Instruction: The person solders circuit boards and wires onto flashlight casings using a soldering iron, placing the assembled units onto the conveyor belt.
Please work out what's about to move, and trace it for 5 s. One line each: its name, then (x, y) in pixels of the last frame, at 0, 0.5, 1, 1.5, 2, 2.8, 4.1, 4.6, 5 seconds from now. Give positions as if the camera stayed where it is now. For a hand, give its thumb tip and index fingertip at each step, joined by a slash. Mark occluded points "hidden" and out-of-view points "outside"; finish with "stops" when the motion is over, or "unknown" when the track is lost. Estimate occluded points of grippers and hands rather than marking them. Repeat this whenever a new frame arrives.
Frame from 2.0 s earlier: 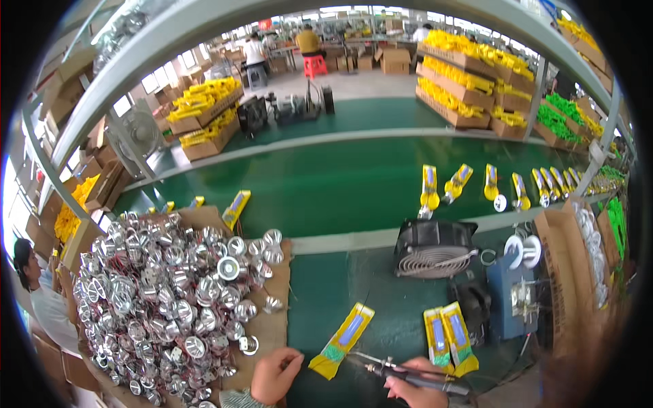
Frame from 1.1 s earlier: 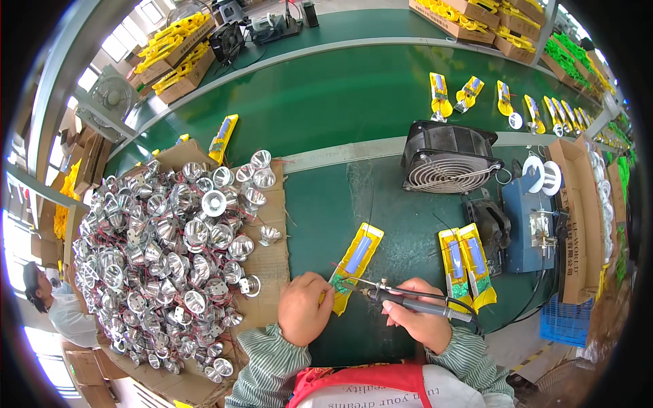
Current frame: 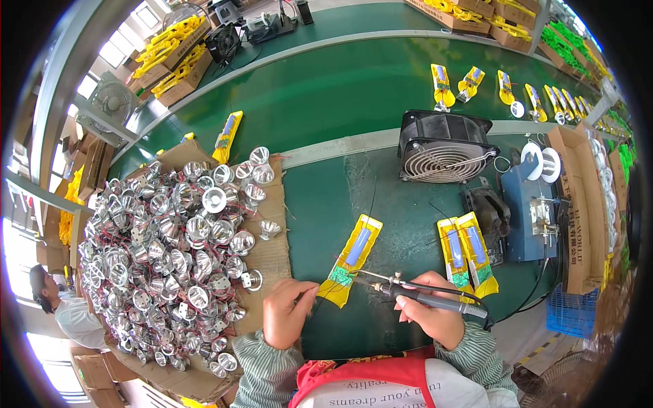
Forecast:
soldering iron: (425, 298) (418, 298) (416, 297) (416, 297) (426, 298) (422, 299) (439, 295) (457, 285) (456, 285)
yellow flashlight casing: (350, 260) (353, 258) (353, 256) (353, 254) (350, 249) (348, 248) (346, 234) (436, 87) (436, 87)
yellow flashlight casing: (228, 137) (228, 137) (228, 137) (228, 137) (228, 137) (228, 137) (228, 137) (228, 137) (260, 115)
silver reflector with wires: hidden hidden hidden hidden hidden hidden hidden (392, 118) (411, 111)
left hand: (314, 295)/(314, 288) (334, 291)/(330, 287) (333, 289)/(330, 288) (336, 290)/(332, 289) (337, 291)/(334, 290) (336, 293)/(333, 290) (339, 292)/(325, 270) (375, 127)/(372, 118) (271, 136)/(259, 111)
right hand: (401, 302)/(409, 290) (395, 302)/(402, 293) (392, 300)/(398, 295) (394, 301)/(401, 293) (405, 303)/(413, 293) (400, 303)/(407, 295) (420, 299)/(427, 289) (434, 286)/(441, 277) (433, 287)/(440, 280)

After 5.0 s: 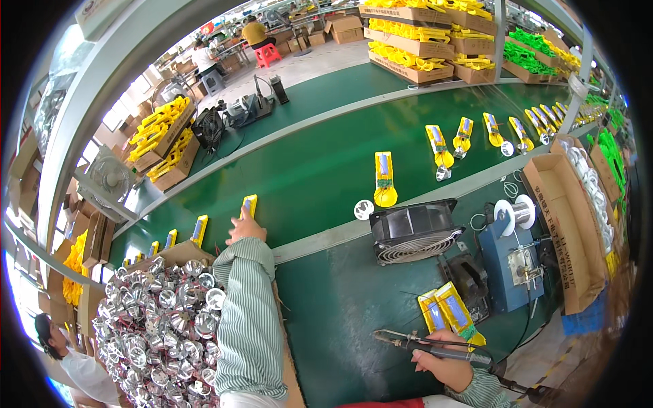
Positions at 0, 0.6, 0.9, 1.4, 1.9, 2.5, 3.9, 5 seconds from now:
soldering iron: (439, 350) (441, 356) (446, 359) (444, 364) (436, 369) (415, 371) (416, 370) (427, 368)
yellow flashlight casing: (247, 216) (285, 244) (339, 333) (350, 346) stops
left hand: (261, 229)/(246, 205) (287, 264)/(273, 226) (337, 357)/(331, 325) (321, 289)/(313, 280) (326, 354)/(323, 353) (338, 372)/(335, 370) stops
right hand: (417, 355)/(423, 348) (424, 361)/(431, 350) (429, 364)/(435, 354) (426, 370)/(432, 359) (413, 374)/(418, 366) (393, 377)/(399, 371) (392, 375)/(397, 368) (406, 372)/(412, 364)

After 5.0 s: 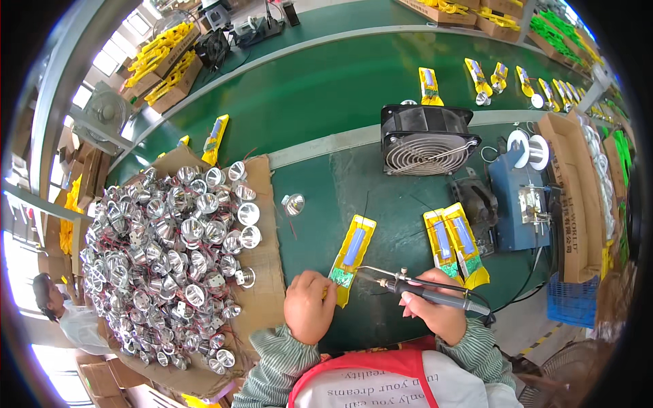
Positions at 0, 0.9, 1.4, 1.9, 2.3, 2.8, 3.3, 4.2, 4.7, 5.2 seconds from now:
soldering iron: (431, 295) (449, 282) (473, 282) (495, 280) (467, 295) (452, 279) (441, 282) (432, 314) (426, 310) (432, 307)
yellow flashlight casing: (350, 259) (376, 92) (406, 90) stops
yellow flashlight casing: (442, 246) (442, 246) (442, 246) (440, 252) (382, 266) (352, 270) stops
yellow flashlight casing: (465, 244) (465, 244) (465, 244) (465, 244) (446, 243) (448, 239) (432, 253) (399, 261) stops
silver reflector with wires: (293, 204) (293, 204) (293, 204) (293, 204) (293, 204) (287, 219) (307, 270) hidden hidden hidden
left hand: (334, 289)/(329, 288) (349, 111)/(346, 103) (382, 248)/(376, 246) (436, 274)/(425, 277) (372, 284)/(365, 285) (293, 239)/(291, 233) (299, 265)/(298, 260) (336, 304)/(334, 303) (341, 307)/(338, 307) unknown
right hand: (407, 297)/(414, 288) (425, 283)/(430, 277) (454, 281)/(461, 270) (483, 285)/(490, 271) (452, 301)/(456, 278) (438, 289)/(451, 266) (428, 292)/(440, 276) (416, 322)/(418, 310) (402, 315)/(408, 305) (410, 311)/(415, 302)

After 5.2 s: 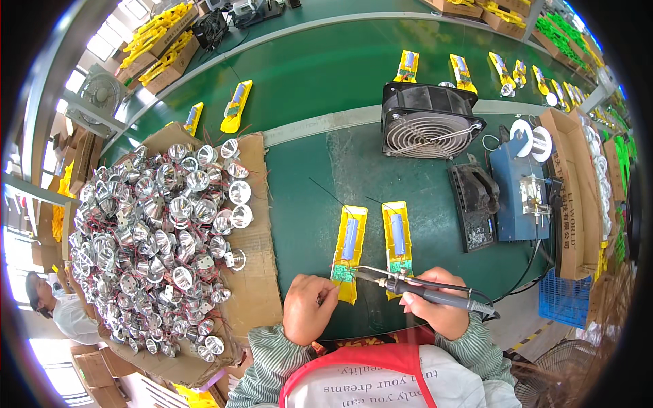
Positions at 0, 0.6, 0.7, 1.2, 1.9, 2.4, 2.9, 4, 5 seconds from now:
soldering iron: (431, 295) (421, 294) (421, 294) (419, 291) (425, 297) (433, 294) (435, 284) (453, 263) (383, 273)
yellow flashlight casing: (348, 253) (349, 253) (348, 253) (349, 251) (350, 253) (349, 252) (377, 260) (411, 72) (411, 72)
right hand: (408, 299)/(413, 289) (398, 298)/(403, 290) (397, 298)/(403, 289) (395, 296)/(401, 286) (401, 300)/(404, 290) (407, 296)/(413, 287) (414, 290)/(413, 275) (434, 265)/(440, 252) (377, 292)/(383, 274)

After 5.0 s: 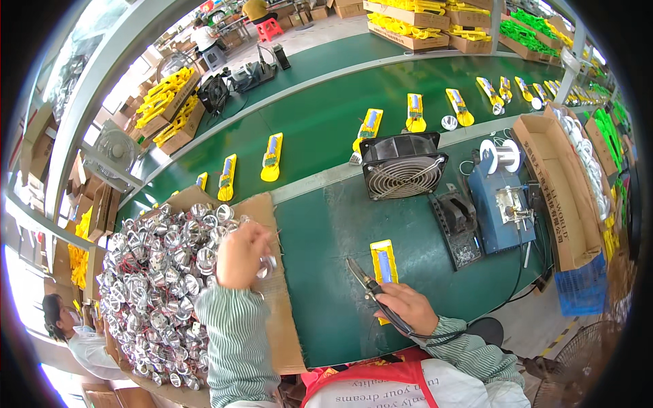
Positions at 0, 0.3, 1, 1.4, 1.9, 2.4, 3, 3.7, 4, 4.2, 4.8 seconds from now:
soldering iron: (380, 298) (354, 311) (435, 317) (431, 314) (431, 314) (436, 315) (436, 316) (432, 315) (432, 313) (439, 311) (445, 298)
yellow flashlight casing: (385, 275) (362, 286) (369, 290) stops
silver reflector with wires: (264, 266) (297, 324) (343, 322) hidden hidden hidden hidden hidden hidden hidden hidden
left hand: (265, 236)/(264, 237) (299, 296)/(298, 300) (354, 315)/(350, 315) (354, 318)/(350, 318) stops
right hand: (377, 315)/(379, 299) (352, 326)/(352, 307) (418, 323)/(420, 313) (414, 319)/(419, 312) (410, 318)/(416, 313) (416, 318)/(422, 311) (416, 321)/(423, 311) (411, 319)/(417, 313) (410, 319)/(415, 313) (418, 315)/(424, 309) (426, 303)/(430, 296)

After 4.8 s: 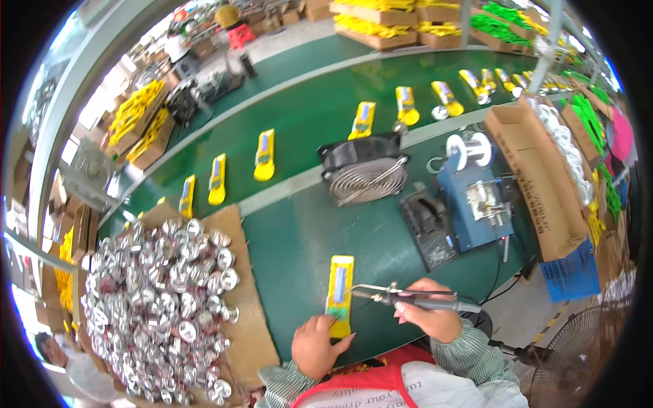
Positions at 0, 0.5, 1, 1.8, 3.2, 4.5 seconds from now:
soldering iron: (420, 301) (415, 292) (414, 278) (413, 295) (386, 307) (371, 290)
yellow flashlight casing: (339, 296) (309, 193) (348, 122) stops
yellow flashlight casing: (264, 155) (264, 155) (267, 150) (299, 267) (304, 275) (305, 275)
left hand: (343, 333)/(330, 321) (281, 219)/(273, 209) (282, 157)/(274, 136) (311, 308)/(304, 284) (290, 312)/(287, 311) (298, 303)/(294, 302)
right hand: (401, 307)/(405, 299) (395, 297)/(394, 292) (393, 282)/(395, 281) (396, 303)/(399, 293) (365, 314)/(368, 305) (350, 297)/(353, 290)

